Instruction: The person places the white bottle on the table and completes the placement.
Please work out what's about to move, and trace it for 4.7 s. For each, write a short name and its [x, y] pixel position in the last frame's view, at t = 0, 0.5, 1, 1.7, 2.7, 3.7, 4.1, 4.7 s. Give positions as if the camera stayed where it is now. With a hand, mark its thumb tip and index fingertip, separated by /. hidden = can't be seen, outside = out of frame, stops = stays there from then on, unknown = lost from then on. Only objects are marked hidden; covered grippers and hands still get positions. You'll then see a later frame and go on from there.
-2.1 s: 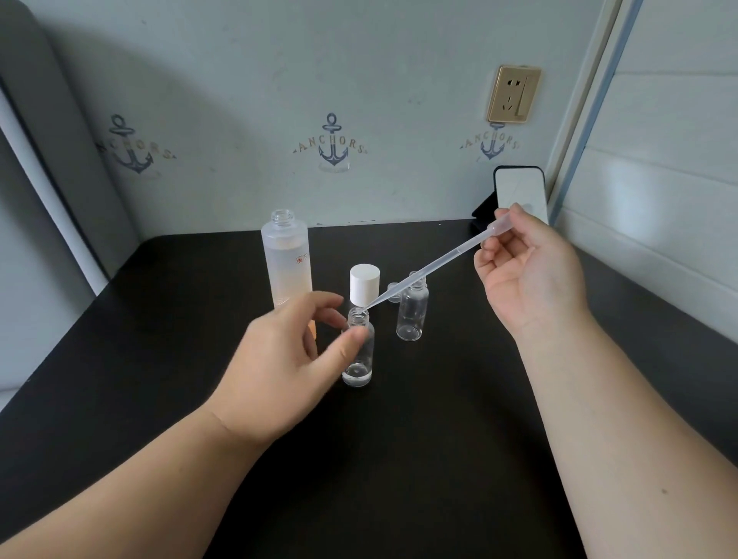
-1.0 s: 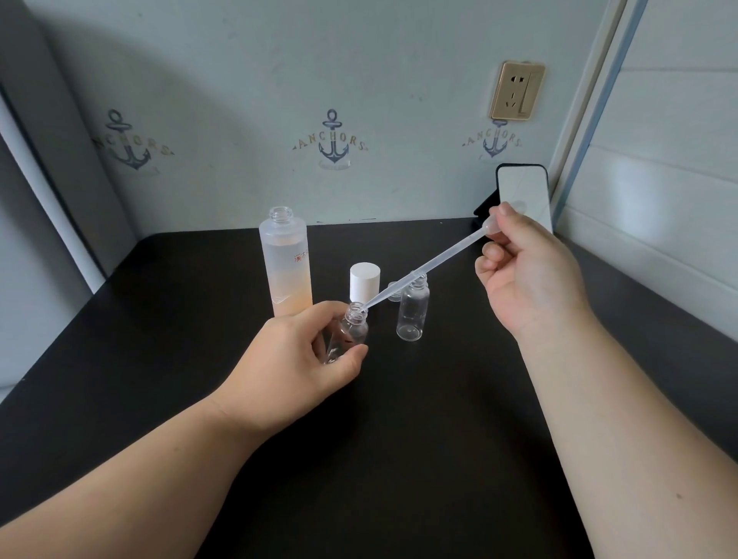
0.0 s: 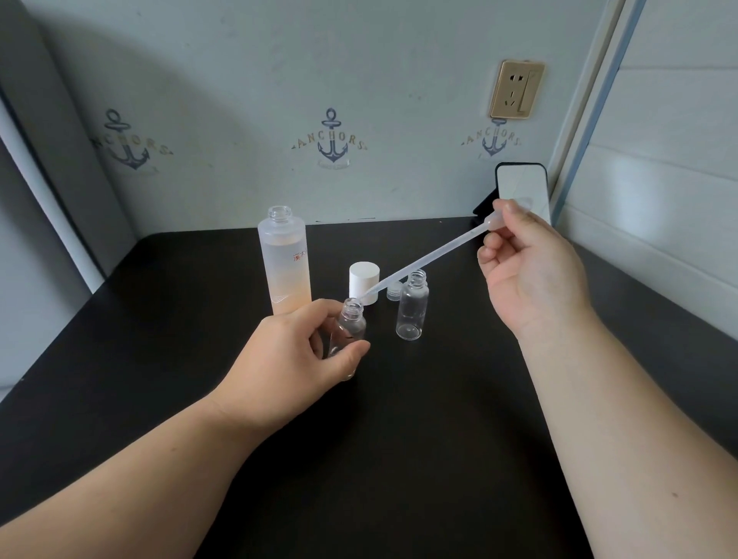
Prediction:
tall frosted white-and-orange bottle: [286, 277] [286, 277] [286, 278] [297, 274] [314, 290] [303, 274] [285, 278] [285, 278]
translucent plastic pipette: [442, 251] [438, 240] [428, 224] [433, 212] [398, 249] [439, 225] [442, 246] [442, 252]
left hand: [367, 347]/[359, 326] [351, 313]/[340, 289] [318, 292]/[272, 251] [306, 296]/[303, 264] [312, 311]/[303, 261] [305, 298]/[295, 262] [310, 291]/[274, 258] [267, 296]/[257, 266]
right hand: [497, 211]/[491, 209] [507, 208]/[493, 212] [504, 206]/[492, 211] [511, 196]/[499, 196] [443, 227]/[437, 230] [518, 208]/[504, 209] [507, 210]/[499, 216] [501, 209]/[489, 212]

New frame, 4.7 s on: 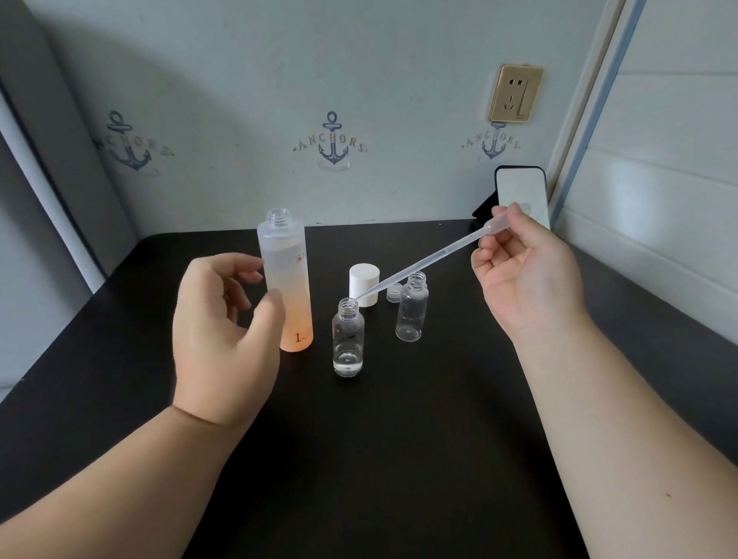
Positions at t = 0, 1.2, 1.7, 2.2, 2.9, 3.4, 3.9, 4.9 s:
tall frosted white-and-orange bottle: [287, 281] [287, 281] [287, 281] [287, 281] [287, 281] [290, 280] [306, 277] [319, 291]
translucent plastic pipette: [442, 254] [441, 255] [441, 257] [443, 254] [440, 242] [430, 227] [429, 218] [406, 248]
left hand: [269, 296]/[259, 267] [362, 353]/[361, 331] [360, 352]/[361, 323] [362, 352]/[360, 329] [282, 286]/[261, 272] [312, 298]/[281, 264] [316, 307]/[312, 268] [313, 318]/[306, 263]
right hand: [501, 211]/[488, 215] [502, 206]/[498, 209] [496, 211]/[493, 207] [504, 210]/[495, 208] [509, 211]/[498, 216] [506, 208]/[492, 209] [509, 204]/[497, 202] [453, 224]/[454, 221]

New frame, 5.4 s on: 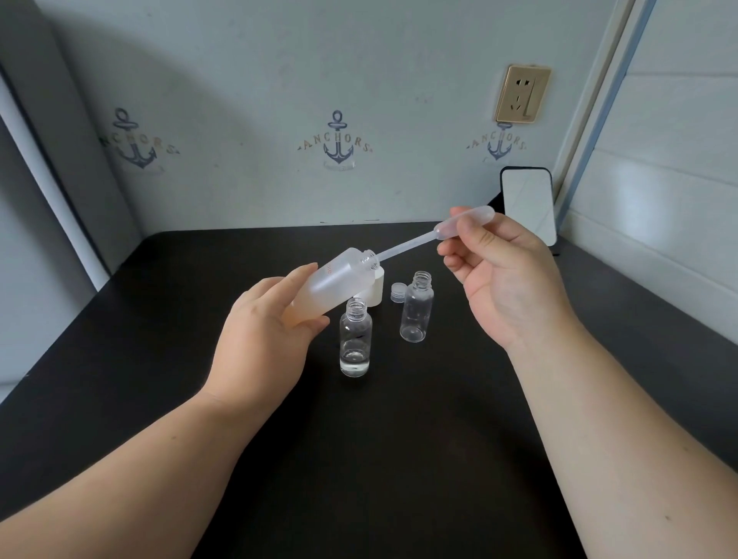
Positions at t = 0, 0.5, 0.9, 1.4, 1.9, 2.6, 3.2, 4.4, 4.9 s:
tall frosted white-and-orange bottle: [323, 289] [316, 283] [299, 273] [294, 276] [295, 278] stops
small clear bottle with liquid: [355, 339] [355, 339] [355, 339] [355, 339] [355, 339] [353, 343] [348, 348] stops
translucent plastic pipette: [406, 246] [439, 225] [449, 226] [446, 254] [448, 253] [444, 255] [438, 255] [440, 248] [432, 238]
left hand: [317, 317]/[310, 262] [310, 307]/[299, 256] [311, 300]/[304, 268] [318, 292]/[288, 254] [275, 290]/[268, 267] [365, 358]/[349, 346] [362, 364]/[345, 353] [288, 296]/[250, 254] [310, 304]/[291, 274]
right hand: [456, 223]/[449, 230] [515, 202]/[501, 199] [523, 203]/[507, 203] [515, 209]/[500, 208] [512, 208]/[499, 208] [505, 206]/[494, 207] [495, 207]/[494, 211] [508, 209]/[494, 211] [506, 207]/[491, 207]

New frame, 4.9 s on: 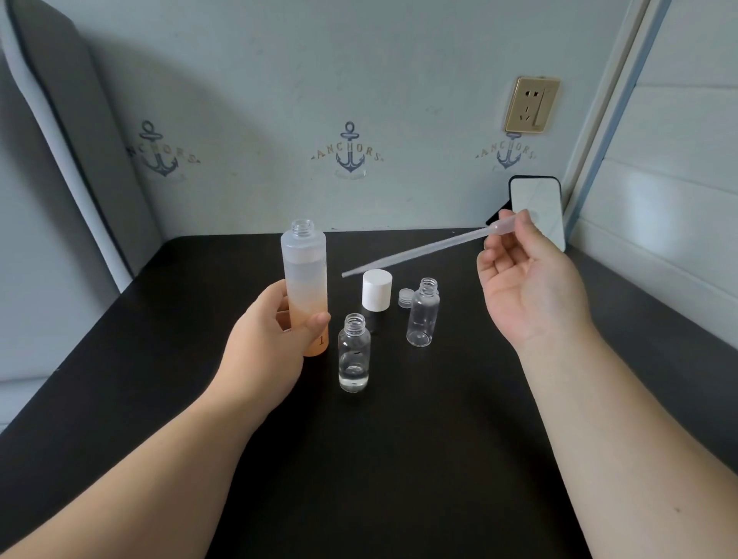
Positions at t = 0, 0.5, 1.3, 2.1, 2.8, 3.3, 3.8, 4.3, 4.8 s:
tall frosted white-and-orange bottle: [307, 288] [308, 286] [326, 298] [325, 298] [297, 282] [288, 284] stops
translucent plastic pipette: [438, 246] [440, 224] [422, 252] [425, 248] [445, 238] [448, 264] stops
left hand: [320, 308]/[303, 279] [311, 314]/[308, 297] [312, 327]/[309, 284] [313, 325]/[306, 282] [304, 307]/[300, 295] [311, 303]/[275, 276] [336, 318]/[336, 314] [370, 359]/[361, 343] [370, 358]/[362, 342]
right hand: [510, 217]/[496, 217] [517, 214]/[505, 214] [472, 228]/[470, 226] [480, 224]/[473, 217] [523, 216]/[508, 215] [508, 223]/[492, 224] [501, 225]/[487, 225] [500, 221]/[490, 220] [496, 222]/[493, 220]

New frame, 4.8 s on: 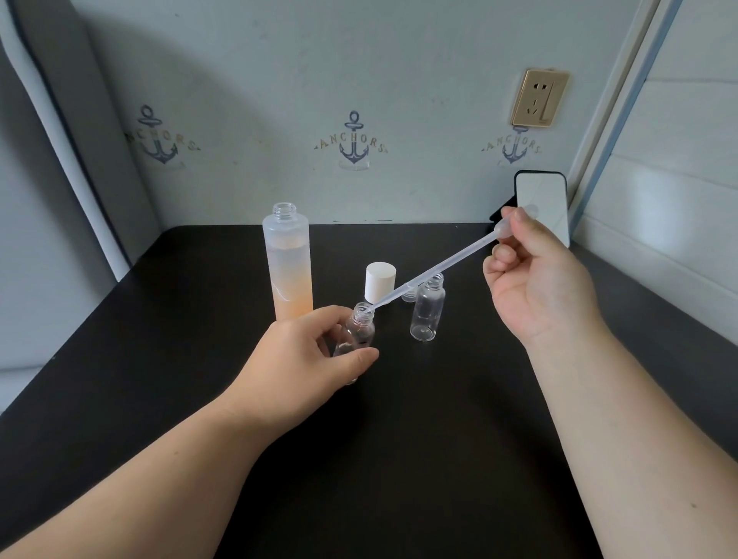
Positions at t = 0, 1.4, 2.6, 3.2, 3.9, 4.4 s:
tall frosted white-and-orange bottle: [289, 271] [289, 271] [312, 276] [317, 284] [334, 293] [334, 292]
translucent plastic pipette: [452, 260] [450, 252] [442, 216] [448, 230] [406, 256] [406, 255]
left hand: [374, 351]/[366, 335] [335, 298]/[342, 312] [324, 306]/[319, 270] [311, 309]/[306, 269] [320, 321]/[313, 271] [320, 319]/[311, 269]
right hand: [506, 215]/[503, 213] [516, 217]/[498, 214] [519, 209]/[508, 209] [517, 216]/[513, 212] [458, 234]/[451, 234] [461, 230]/[446, 236]

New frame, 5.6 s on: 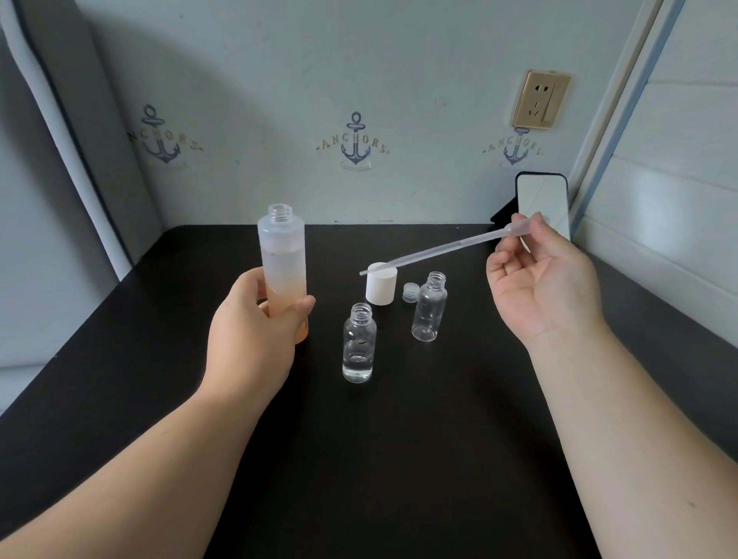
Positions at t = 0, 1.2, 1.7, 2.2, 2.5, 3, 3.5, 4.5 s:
tall frosted white-and-orange bottle: [285, 274] [293, 273] [293, 273] [293, 273] [293, 273] [293, 273] [293, 273] [311, 277]
translucent plastic pipette: [454, 246] [454, 259] [455, 260] [454, 265] [453, 263] [460, 252] [460, 252] [450, 221]
left hand: [304, 291]/[277, 267] [367, 321]/[355, 310] [371, 358]/[366, 336] [371, 356]/[368, 327] [371, 357]/[368, 332] [389, 358]/[365, 338] [279, 272]/[247, 252] [315, 299]/[310, 271]

